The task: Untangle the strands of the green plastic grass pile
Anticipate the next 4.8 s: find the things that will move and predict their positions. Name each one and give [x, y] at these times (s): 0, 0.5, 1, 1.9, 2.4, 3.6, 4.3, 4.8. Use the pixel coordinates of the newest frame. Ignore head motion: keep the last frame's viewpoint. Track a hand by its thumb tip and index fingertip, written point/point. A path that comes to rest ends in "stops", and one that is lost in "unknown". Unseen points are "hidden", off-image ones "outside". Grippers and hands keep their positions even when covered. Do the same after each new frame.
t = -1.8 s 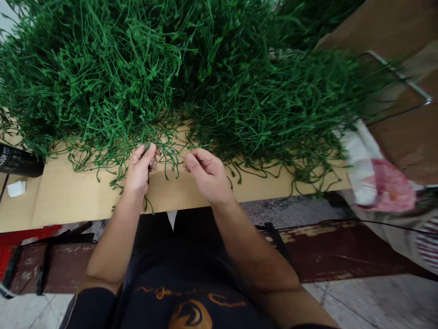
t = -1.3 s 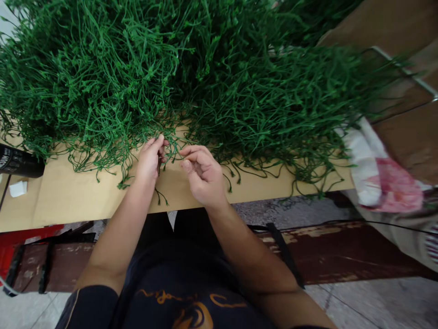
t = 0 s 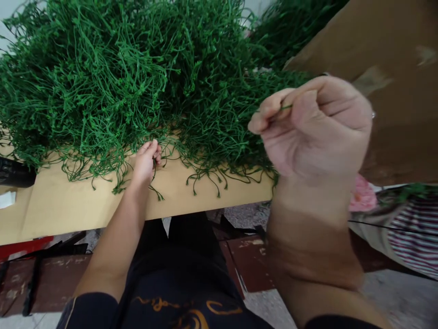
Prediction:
tangled bunch of green plastic grass: [161, 151] [165, 150] [166, 151] [161, 149] [170, 147] [179, 148] [179, 141] [193, 150]
left hand: [157, 136]/[156, 149] [161, 139]/[163, 150] [161, 138]/[163, 152] [156, 136]/[158, 151] [163, 137]/[161, 153] [171, 142]/[171, 153] [171, 143]/[169, 156] [167, 140]/[164, 155]

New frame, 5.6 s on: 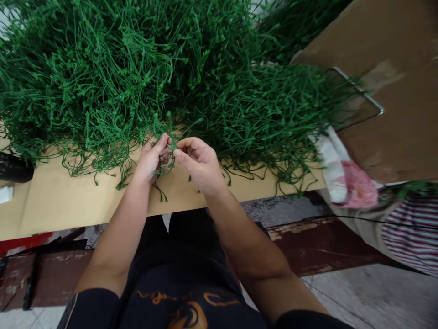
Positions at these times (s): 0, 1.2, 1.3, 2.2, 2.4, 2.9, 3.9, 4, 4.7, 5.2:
tangled bunch of green plastic grass: [166, 151] hidden hidden [168, 153] [168, 150] [168, 154] [167, 153] [174, 157] [175, 145] [158, 155]
right hand: [173, 152]/[177, 149] [195, 165]/[182, 169] [205, 150]/[192, 154] [168, 149]/[174, 149] [183, 147]/[182, 155] unknown

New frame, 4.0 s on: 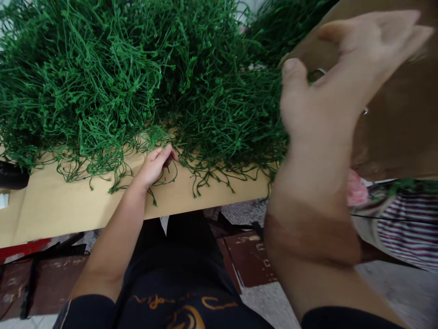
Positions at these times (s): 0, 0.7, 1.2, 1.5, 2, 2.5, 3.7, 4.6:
tangled bunch of green plastic grass: [167, 161] [167, 149] [151, 158] [131, 148] [126, 159] [122, 168] [140, 157] [140, 159]
left hand: [170, 143]/[176, 160] [179, 152]/[174, 147] [138, 134]/[145, 137] [119, 129]/[129, 123] [113, 132]/[113, 145] [116, 151]/[113, 160] [143, 154]/[139, 157] [137, 150]/[131, 155]
right hand: [271, 71]/[287, 51] [173, 135]/[177, 135] [167, 163]/[165, 144] [151, 188]/[153, 168] [152, 185]/[160, 158] [162, 172]/[163, 159] [162, 164]/[169, 169] [153, 163]/[150, 151]

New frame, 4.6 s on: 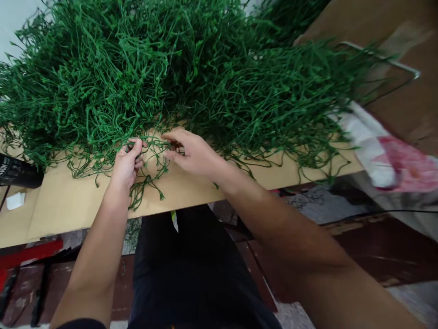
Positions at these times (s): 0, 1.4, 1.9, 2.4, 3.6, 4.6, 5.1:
green plastic grass strand: hidden hidden hidden hidden [162, 165] [144, 215] hidden
left hand: [145, 138]/[139, 146] [149, 144]/[149, 149] [143, 141]/[142, 149] [144, 140]/[143, 146] [145, 133]/[140, 143] [135, 133]/[134, 141] [143, 132]/[140, 139]
right hand: [162, 153]/[159, 142] [186, 156]/[186, 168] unknown

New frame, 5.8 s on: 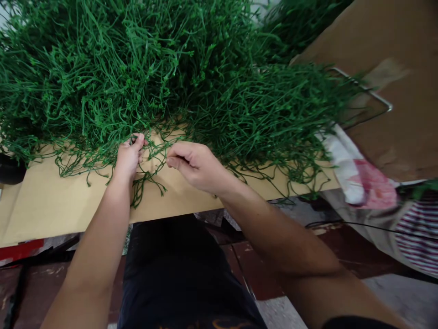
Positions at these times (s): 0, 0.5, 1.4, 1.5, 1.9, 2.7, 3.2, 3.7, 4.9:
tangled bunch of green plastic grass: [147, 146] [144, 147] [149, 147] [148, 148] [144, 146] [149, 145] [159, 145] [147, 140] [156, 139]
green plastic grass strand: hidden hidden [163, 167] [165, 169] [162, 186] hidden hidden hidden hidden
left hand: [146, 132]/[141, 140] [143, 132]/[138, 141] [145, 131]/[144, 141] [145, 131]/[142, 142] [137, 134]/[137, 141] [149, 130]/[146, 139] [160, 132]/[155, 139] [144, 122]/[142, 135] [149, 121]/[151, 133]
right hand: [169, 159]/[176, 168] [319, 55]/[307, 51] [162, 157]/[169, 163] [162, 158]/[172, 164] [178, 202]/[193, 208] [198, 131]/[203, 129] [171, 153]/[181, 161] [257, 124]/[261, 142] [169, 135]/[171, 141]

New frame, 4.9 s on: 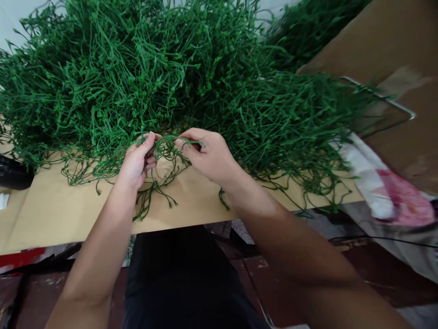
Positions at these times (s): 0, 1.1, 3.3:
tangled bunch of green plastic grass: [163, 146] [173, 160] [166, 158]
left hand: [156, 128]/[158, 141] [176, 144]/[173, 154] [174, 149]/[157, 153]
right hand: [176, 143]/[178, 148] [192, 166]/[213, 185] unknown

